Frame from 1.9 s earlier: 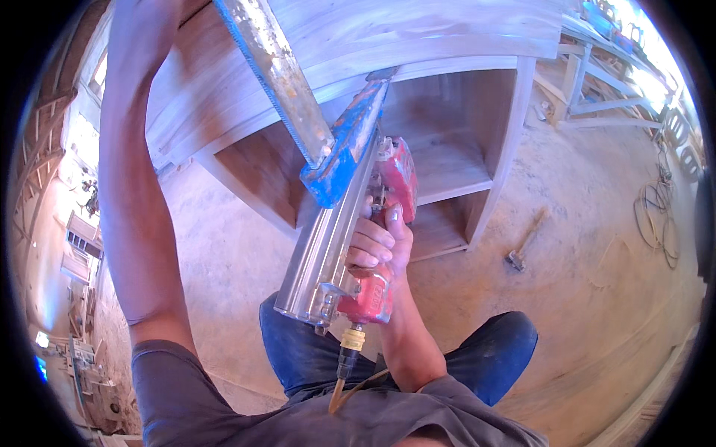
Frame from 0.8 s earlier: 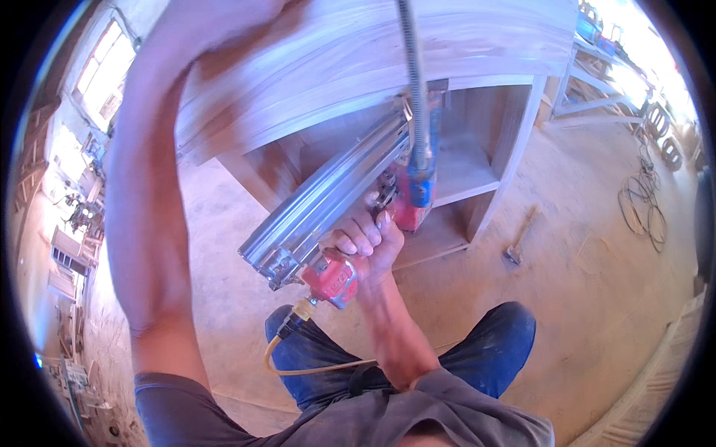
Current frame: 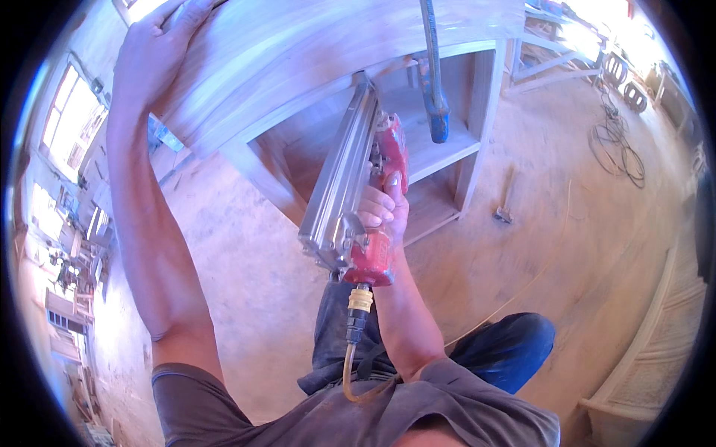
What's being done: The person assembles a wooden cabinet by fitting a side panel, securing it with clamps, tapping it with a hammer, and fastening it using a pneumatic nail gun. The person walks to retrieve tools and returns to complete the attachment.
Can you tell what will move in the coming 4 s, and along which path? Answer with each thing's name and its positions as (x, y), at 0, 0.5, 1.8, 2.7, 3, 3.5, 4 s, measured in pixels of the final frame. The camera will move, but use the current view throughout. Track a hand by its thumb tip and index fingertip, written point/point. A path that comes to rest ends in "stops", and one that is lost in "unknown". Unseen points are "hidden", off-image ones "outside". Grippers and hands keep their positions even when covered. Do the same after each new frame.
red and silver pneumatic nail gun: (360, 188) (375, 192) (381, 196) (381, 190) (376, 189) (376, 204) (330, 220)
left hand: (201, 8)/(192, 7) (223, 13)/(179, 11) (214, 17)/(175, 11) (219, 17)/(195, 9) (211, 23)/(189, 13) (214, 19)/(191, 15) (225, 18)/(213, 6)
right hand: (400, 174)/(371, 165) (404, 169)/(380, 169) (403, 168)/(393, 183) (403, 170)/(384, 176) (397, 168)/(393, 189) (404, 180)/(382, 193) (360, 191)/(332, 200)

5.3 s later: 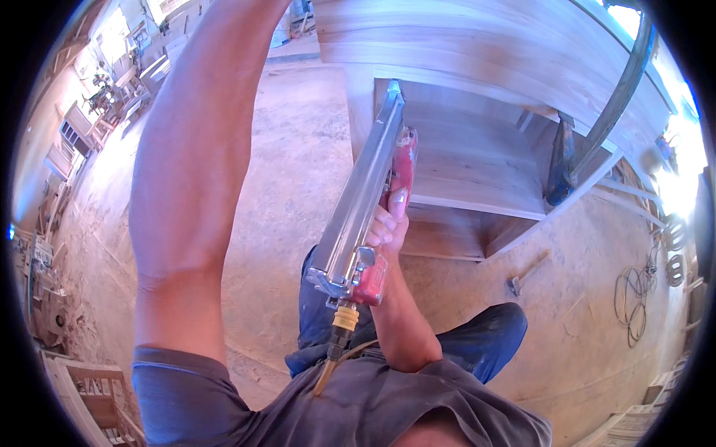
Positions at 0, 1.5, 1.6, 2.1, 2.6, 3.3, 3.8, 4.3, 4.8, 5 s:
red and silver pneumatic nail gun: (369, 201) (317, 197) (316, 198) (307, 196) (295, 186) (293, 180) (284, 180) (286, 180) (354, 222) (413, 260)
right hand: (413, 189)/(382, 183) (367, 180)/(337, 175) (367, 181)/(336, 174) (358, 182)/(328, 177) (345, 177)/(317, 167) (348, 180)/(317, 170) (349, 179)/(319, 167) (351, 180)/(319, 165) (401, 225)/(379, 211) (433, 265)/(421, 271)

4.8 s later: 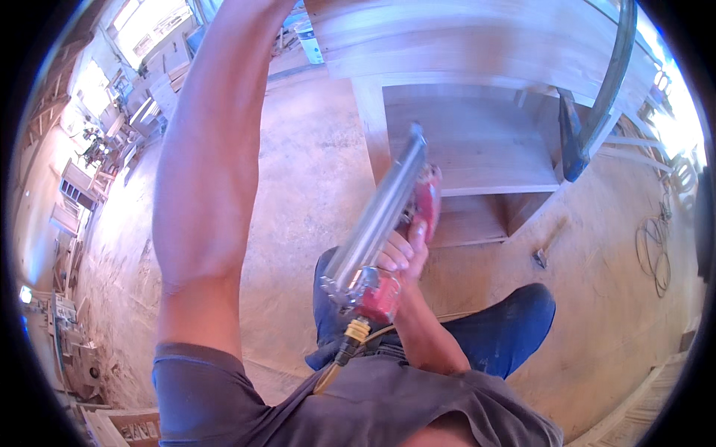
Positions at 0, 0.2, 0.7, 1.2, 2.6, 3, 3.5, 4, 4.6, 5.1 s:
red and silver pneumatic nail gun: (386, 229) (444, 252) (473, 295) (504, 285) (504, 285) (504, 285) hidden hidden hidden hidden
left hand: outside outside outside outside (442, 37)/outside (455, 125)/(443, 14) (587, 213)/outside unknown
right hand: (429, 222)/(406, 213) (463, 254)/(453, 262) (476, 297)/(470, 294) (490, 127)/(481, 97) unknown

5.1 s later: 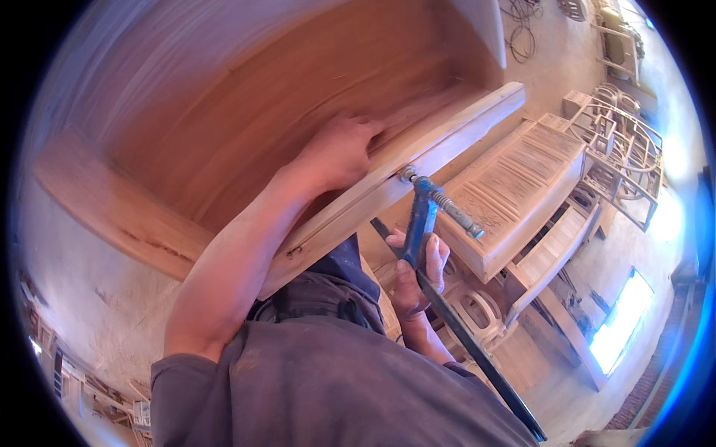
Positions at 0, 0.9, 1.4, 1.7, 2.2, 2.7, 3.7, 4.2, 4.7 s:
left hand: (370, 144)/(381, 132) (389, 142)/(401, 126) (382, 150)/(401, 131) (341, 176)/(348, 157) (269, 273)/(251, 223) (200, 229)/(174, 203) (157, 235)/(124, 194) (147, 191)/(157, 183) (182, 146)/(191, 128)
right hand: (402, 261)/(434, 238) (401, 268)/(425, 243) (407, 265)/(419, 247) (402, 268)/(434, 247) (404, 249)/(444, 215) (395, 192)/(433, 124) (413, 171)/(453, 98) (381, 172)/(423, 101) (365, 164)/(399, 101)

